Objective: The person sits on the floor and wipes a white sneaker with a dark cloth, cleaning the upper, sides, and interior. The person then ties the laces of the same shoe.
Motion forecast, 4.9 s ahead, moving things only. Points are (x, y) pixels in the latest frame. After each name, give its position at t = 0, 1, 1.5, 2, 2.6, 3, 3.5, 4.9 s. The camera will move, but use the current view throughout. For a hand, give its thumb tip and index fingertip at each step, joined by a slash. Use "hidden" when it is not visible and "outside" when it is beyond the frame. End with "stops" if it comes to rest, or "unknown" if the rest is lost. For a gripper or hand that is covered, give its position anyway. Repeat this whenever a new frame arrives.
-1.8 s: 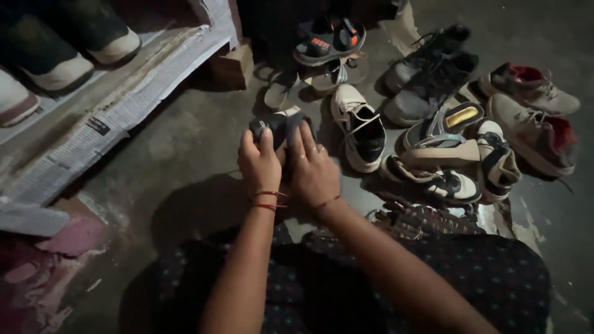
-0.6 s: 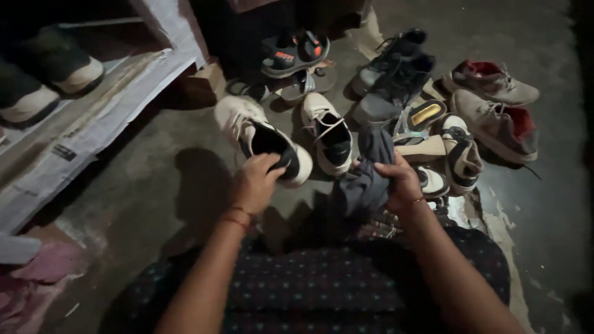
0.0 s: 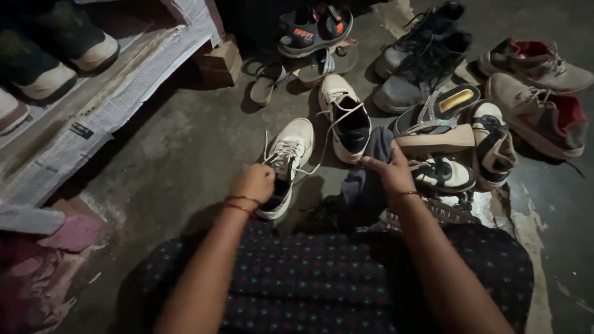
dark gray cloth: (367, 176) (344, 181) (349, 188) (334, 184) (330, 168) (332, 168) (336, 199) (319, 172)
left hand: (271, 178)/(273, 175) (275, 162)/(277, 153) (273, 166)/(278, 154) (268, 167)/(274, 152) (269, 166)/(275, 157) (269, 162)/(272, 152) (264, 161)/(263, 149) (270, 161)/(267, 155)
right hand: (365, 159)/(374, 137) (339, 180)/(357, 150) (302, 180)/(288, 158) (305, 127)/(311, 93) (294, 120)/(284, 113) (301, 133)/(292, 129) (299, 182)/(296, 160) (282, 153)/(269, 141)

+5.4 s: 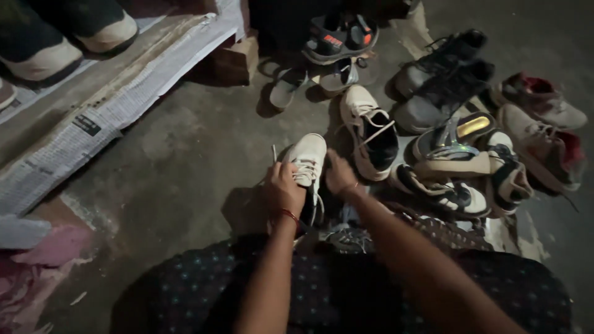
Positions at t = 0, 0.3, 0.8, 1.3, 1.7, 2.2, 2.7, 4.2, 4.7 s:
white sneaker with black lining: (303, 181) (308, 184) (325, 206) (314, 206) (319, 193) (318, 193) (318, 196) (314, 186) (324, 192)
dark gray cloth: (336, 199) (343, 236) (383, 211) (423, 186) (382, 210) (327, 152) (370, 198) (376, 199) (355, 179)
left hand: (295, 177)/(295, 169) (297, 178)/(299, 170) (306, 180)/(315, 160) (302, 192)/(288, 169) (315, 179)/(303, 161) (315, 189)/(315, 172) (322, 191)/(319, 175) (300, 188)/(304, 182) (318, 192)/(323, 180)
right hand: (329, 169)/(329, 150) (326, 221)/(320, 206) (402, 184)/(403, 178) (437, 164)/(449, 151) (346, 216)/(342, 201) (318, 152)/(315, 148) (349, 208)/(345, 196) (379, 184)/(384, 172) (353, 177)/(357, 165)

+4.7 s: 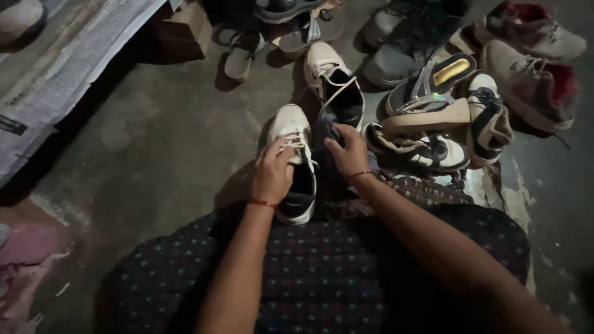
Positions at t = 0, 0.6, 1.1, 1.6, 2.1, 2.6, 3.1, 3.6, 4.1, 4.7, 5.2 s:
white sneaker with black lining: (293, 161) (292, 159) (292, 156) (292, 155) (291, 151) (263, 134) (262, 128) (263, 132) (269, 133) stops
dark gray cloth: (329, 144) (354, 169) (354, 157) (334, 164) (348, 164) (309, 156) (335, 162) (322, 164) (289, 105) (295, 124) (311, 134)
left hand: (288, 162)/(291, 148) (277, 160)/(277, 142) (279, 159)/(277, 143) (284, 153)/(282, 141) (282, 149)/(279, 137) (263, 132)/(262, 120) (259, 126)/(253, 116) (262, 127)/(254, 118) (268, 129)/(265, 121) (270, 128)/(268, 121) (273, 129)/(267, 119)
right hand: (327, 142)/(331, 128) (318, 174)/(316, 161) (310, 145)/(308, 137) (296, 118)/(291, 104) (316, 172)/(319, 159) (297, 101)/(305, 85) (299, 178)/(300, 161) (281, 132)/(284, 125) (277, 110)/(272, 100) (265, 118)/(253, 112) (277, 80)/(275, 75)

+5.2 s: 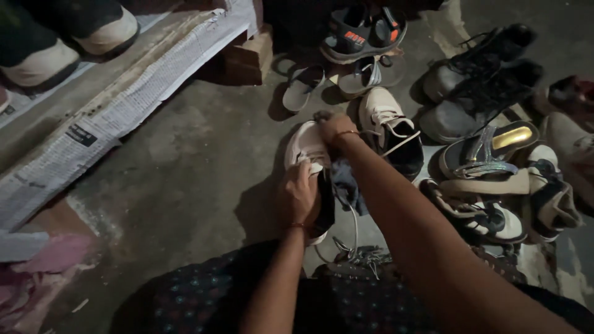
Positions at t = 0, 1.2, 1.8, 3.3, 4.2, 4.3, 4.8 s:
white sneaker with black lining: (312, 174) (316, 186) (323, 198) (337, 198) (347, 207) (346, 206) (340, 205)
dark gray cloth: (343, 178) (361, 223) (341, 174) (263, 218) (289, 206) (299, 191) (286, 239)
left hand: (313, 173)/(308, 161) (310, 178)/(306, 169) (315, 204)/(312, 188) (291, 207)/(279, 206) (341, 188)/(332, 174) (343, 174)/(335, 154) (291, 203)/(279, 206)
right hand: (318, 120)/(316, 115) (340, 220)/(337, 208) (329, 188)/(326, 173) (353, 203)/(351, 182) (364, 207)/(353, 189) (362, 203)/(352, 188) (358, 211)/(354, 189)

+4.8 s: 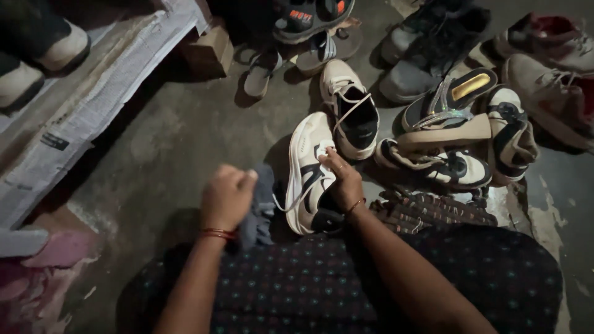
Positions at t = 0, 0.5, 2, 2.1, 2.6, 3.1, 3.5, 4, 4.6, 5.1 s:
white sneaker with black lining: (312, 174) (309, 175) (298, 162) (298, 164) (292, 160) (289, 157) (280, 154) (280, 154) (285, 150) (281, 147)
dark gray cloth: (256, 209) (284, 145) (256, 206) (266, 221) (261, 203) (240, 201) (261, 213) (368, 182) (335, 193) (342, 190)
left hand: (255, 176)/(247, 180) (284, 101)/(273, 103) (291, 215)/(289, 198) (285, 228)/(288, 209) (286, 203)/(284, 186) (215, 180)/(214, 170) (249, 200)/(257, 191) (265, 196)/(255, 177) (289, 194)/(276, 183) (289, 189)/(267, 190)
right hand: (331, 177)/(321, 157) (325, 172)/(315, 158) (316, 165)/(306, 155) (317, 163)/(306, 154) (309, 159)/(295, 149) (302, 145)/(302, 127) (270, 203)/(268, 202) (442, 134)/(411, 132) (299, 211)/(300, 198) (315, 189)/(317, 179)

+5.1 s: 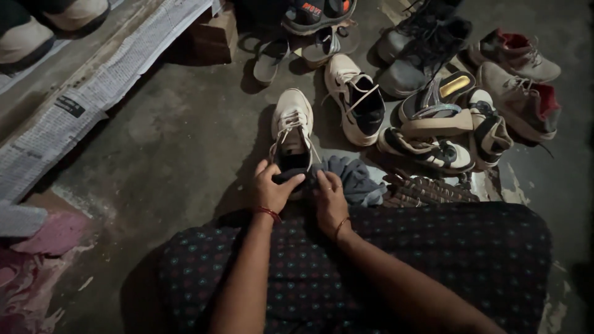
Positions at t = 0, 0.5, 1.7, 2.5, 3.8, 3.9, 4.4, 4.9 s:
white sneaker with black lining: (293, 137) (296, 140) (272, 152) (275, 153) (289, 161) (288, 158) (293, 162) (297, 163)
dark gray cloth: (347, 181) (351, 167) (339, 164) (336, 164) (338, 174) (340, 173) (339, 176) (334, 159)
left hand: (300, 177)/(278, 178) (299, 175)/(278, 178) (301, 193)/(298, 154) (293, 176)/(293, 147) (296, 166)/(294, 145) (297, 157)/(299, 143) (301, 146)/(303, 141) (307, 158)/(297, 140)
right hand: (323, 179)/(322, 171) (321, 149)/(320, 130) (330, 156)/(337, 139) (327, 133)/(329, 118) (341, 146)/(345, 135) (342, 155)/(347, 143) (340, 164)/(344, 152) (328, 139)/(335, 128)

